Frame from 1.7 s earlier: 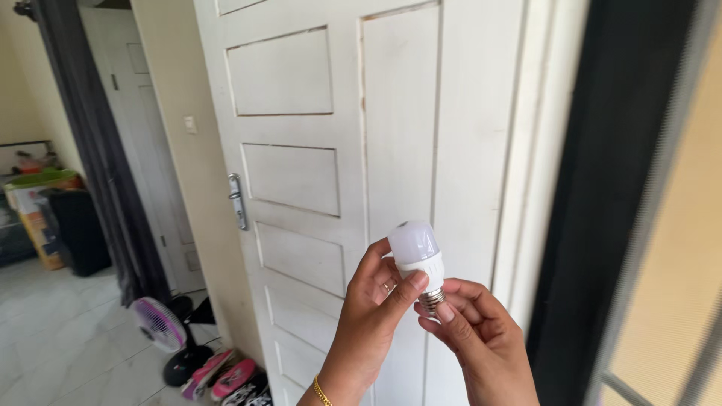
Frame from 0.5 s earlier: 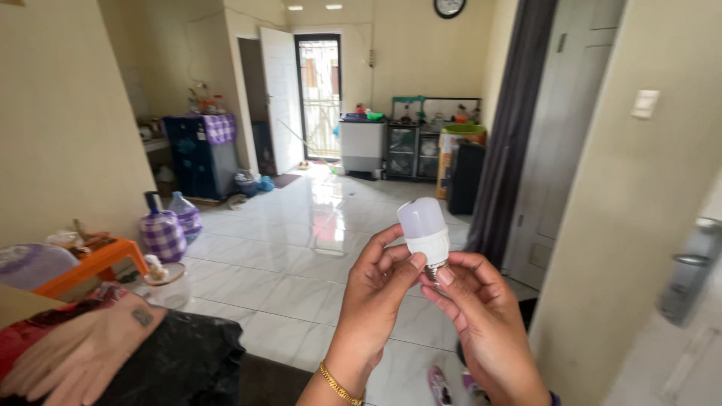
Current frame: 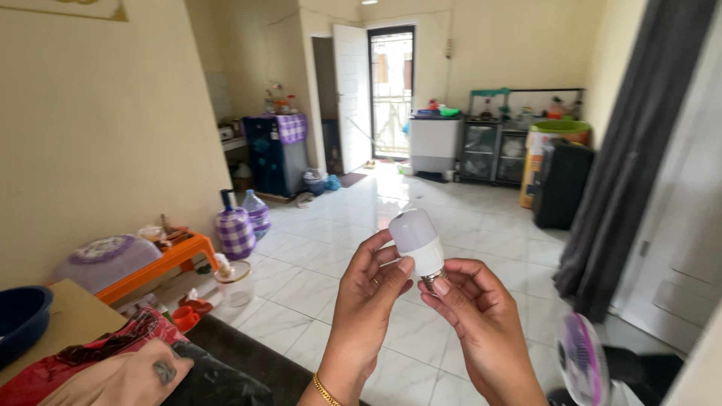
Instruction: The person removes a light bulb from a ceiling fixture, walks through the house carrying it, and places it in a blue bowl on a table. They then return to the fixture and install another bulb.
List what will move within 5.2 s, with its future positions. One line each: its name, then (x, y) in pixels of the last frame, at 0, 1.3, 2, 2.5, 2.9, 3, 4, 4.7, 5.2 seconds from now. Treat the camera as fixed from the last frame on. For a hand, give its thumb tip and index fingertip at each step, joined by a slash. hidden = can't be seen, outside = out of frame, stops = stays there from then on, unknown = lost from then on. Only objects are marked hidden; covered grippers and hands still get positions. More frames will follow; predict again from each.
white LED light bulb: (419, 245) (277, 139) (185, 150) (95, 176) (23, 232) (9, 249) outside outside outside
left hand: (408, 262)/(400, 232) (271, 150)/(256, 141) (169, 172)/(146, 171) (79, 204)/(47, 205) outside outside outside outside outside
right hand: (442, 282)/(441, 265) (287, 165)/(282, 162) (184, 179)/(175, 180) (93, 208)/(71, 206) (27, 261)/(10, 266) (15, 278)/outside (4, 352)/outside outside (9, 354)/(4, 355)

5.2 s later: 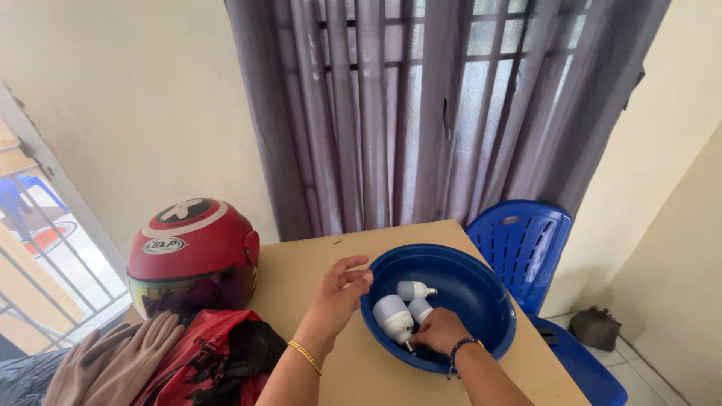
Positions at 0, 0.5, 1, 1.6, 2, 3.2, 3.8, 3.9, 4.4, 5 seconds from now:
white LED light bulb: (420, 309) (426, 313) (425, 329) (425, 333) (425, 333) hidden hidden hidden hidden hidden
small white LED light bulb: (414, 291) (414, 291) (414, 291) (413, 292) (410, 291) (382, 321) hidden hidden hidden hidden
left hand: (369, 276)/(366, 261) (343, 284)/(341, 267) (345, 279)/(344, 263) (340, 283)/(338, 269) (338, 282)/(338, 269) (90, 337)/(88, 301) unknown
right hand: (414, 341)/(423, 338) (429, 318)/(437, 297) (422, 336)/(434, 320) (414, 285)/(421, 281) (413, 293)/(410, 277) (300, 227)/(287, 212) outside outside outside outside

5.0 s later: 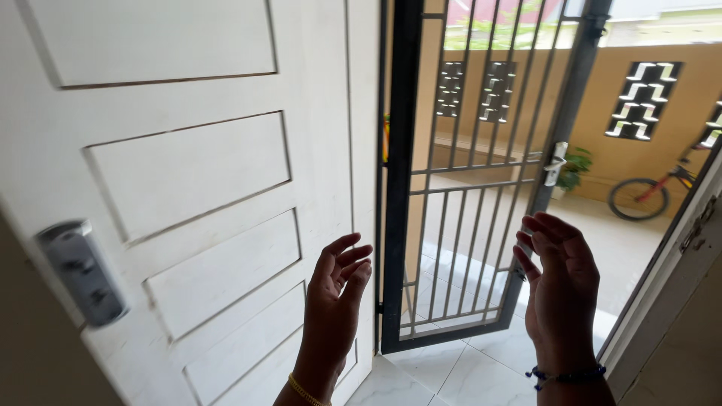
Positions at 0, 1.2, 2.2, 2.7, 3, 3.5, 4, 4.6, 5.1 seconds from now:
black barred metal screen door: (476, 175) (476, 175) (476, 175) (476, 175) (476, 175) (486, 132) (519, 154) (530, 173) (522, 204)
left hand: (366, 265)/(360, 236) (505, 155)/(513, 150) (564, 124)/(568, 122) (594, 117)/(593, 112) (596, 106)/(595, 100) (608, 103)/(606, 98) (607, 106)/(610, 94) (636, 122)/(654, 101) (625, 121)/(653, 102)
right hand: (539, 235)/(540, 218) (592, 169)/(589, 166) (632, 142)/(627, 140) (617, 134)/(618, 131) (582, 127)/(576, 124) (569, 138)/(563, 141) (587, 142)/(576, 138) (555, 139)/(538, 134) (492, 142)/(475, 138)

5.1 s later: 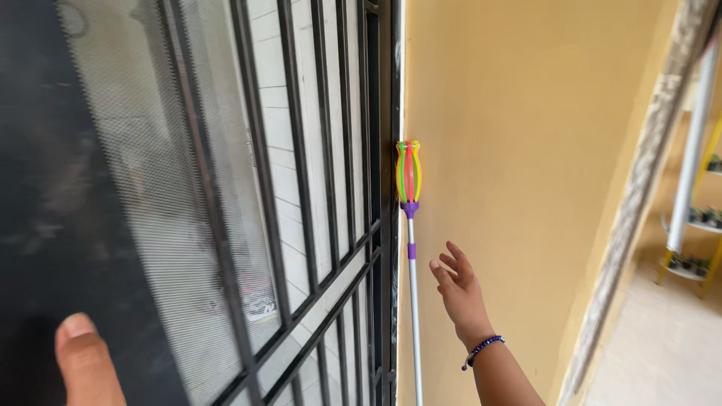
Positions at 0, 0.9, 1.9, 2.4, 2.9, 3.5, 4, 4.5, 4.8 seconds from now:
black barred metal screen door: (271, 304) (269, 276) stops
bulb changer pole with multicolored cage head: (412, 251) (416, 248) (441, 238) (466, 260) (461, 283) (523, 347) outside outside hidden
left hand: (164, 302)/(61, 259) (424, 255)/(403, 236) (444, 216)/(440, 222) (479, 186)/(466, 200) (467, 195)/(456, 212) (535, 328)/(496, 281) outside unknown
right hand: (434, 264)/(449, 244) (419, 202)/(432, 193) (448, 251)/(443, 244) (459, 287)/(455, 304) (467, 315)/(465, 342) outside/(486, 391) outside outside unknown

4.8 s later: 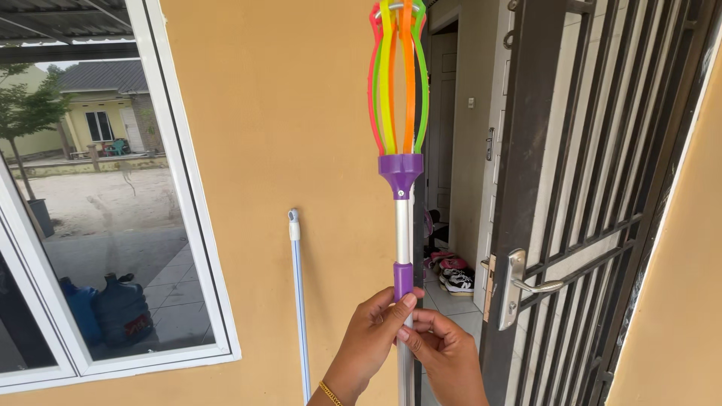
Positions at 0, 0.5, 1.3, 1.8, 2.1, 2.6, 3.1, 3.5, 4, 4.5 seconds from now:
bulb changer pole with multicolored cage head: (404, 281) (424, 226) (430, 173) (439, 158) (464, 161) (503, 177) (516, 185) (536, 176) (586, 165) (673, 178)
left hand: (411, 296)/(420, 295) (424, 299)/(433, 296) (431, 246)/(438, 248) (435, 228)/(443, 231) (454, 232)/(462, 237) (481, 254)/(490, 262) (488, 255)/(499, 262) (511, 247)/(521, 254) (552, 228)/(566, 237) (615, 240)/(625, 258)
right hand: (406, 329)/(406, 313) (425, 252)/(424, 244) (429, 173)/(426, 171) (437, 156)/(435, 156) (459, 157)/(459, 158) (498, 159)/(497, 160) (503, 181)/(508, 183) (530, 176)/(539, 175) (602, 187)/(614, 182) (708, 216)/outside

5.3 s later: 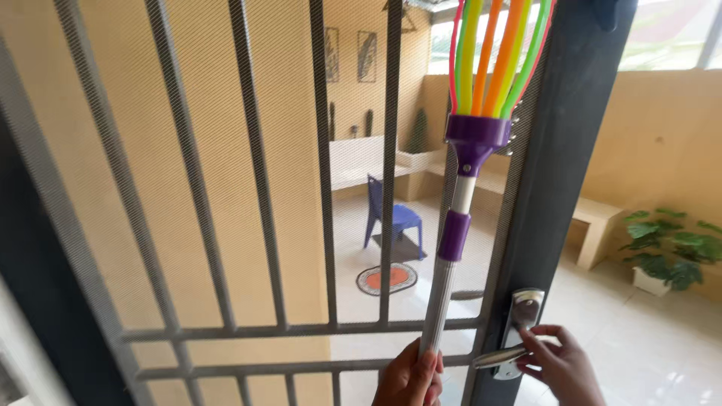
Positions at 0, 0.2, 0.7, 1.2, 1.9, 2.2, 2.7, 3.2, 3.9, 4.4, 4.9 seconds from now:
black barred metal screen door: (327, 316) (317, 307) (369, 282) (422, 301) (420, 321) (439, 334) (441, 355) (422, 345) (411, 341) (243, 331) (243, 331)
bulb changer pole with multicolored cage head: (453, 237) (472, 238) (518, 261) (591, 331) outside outside outside outside outside (607, 332) (350, 263)
left hand: (428, 346)/(434, 369) (442, 345)/(448, 366) (458, 361)/(463, 386) outside outside outside outside outside outside outside (235, 248)/(261, 215)
right hand: (530, 332)/(530, 333) (531, 332)/(531, 336) (615, 357)/(593, 364) outside outside outside outside outside outside outside (316, 335)/(320, 330)

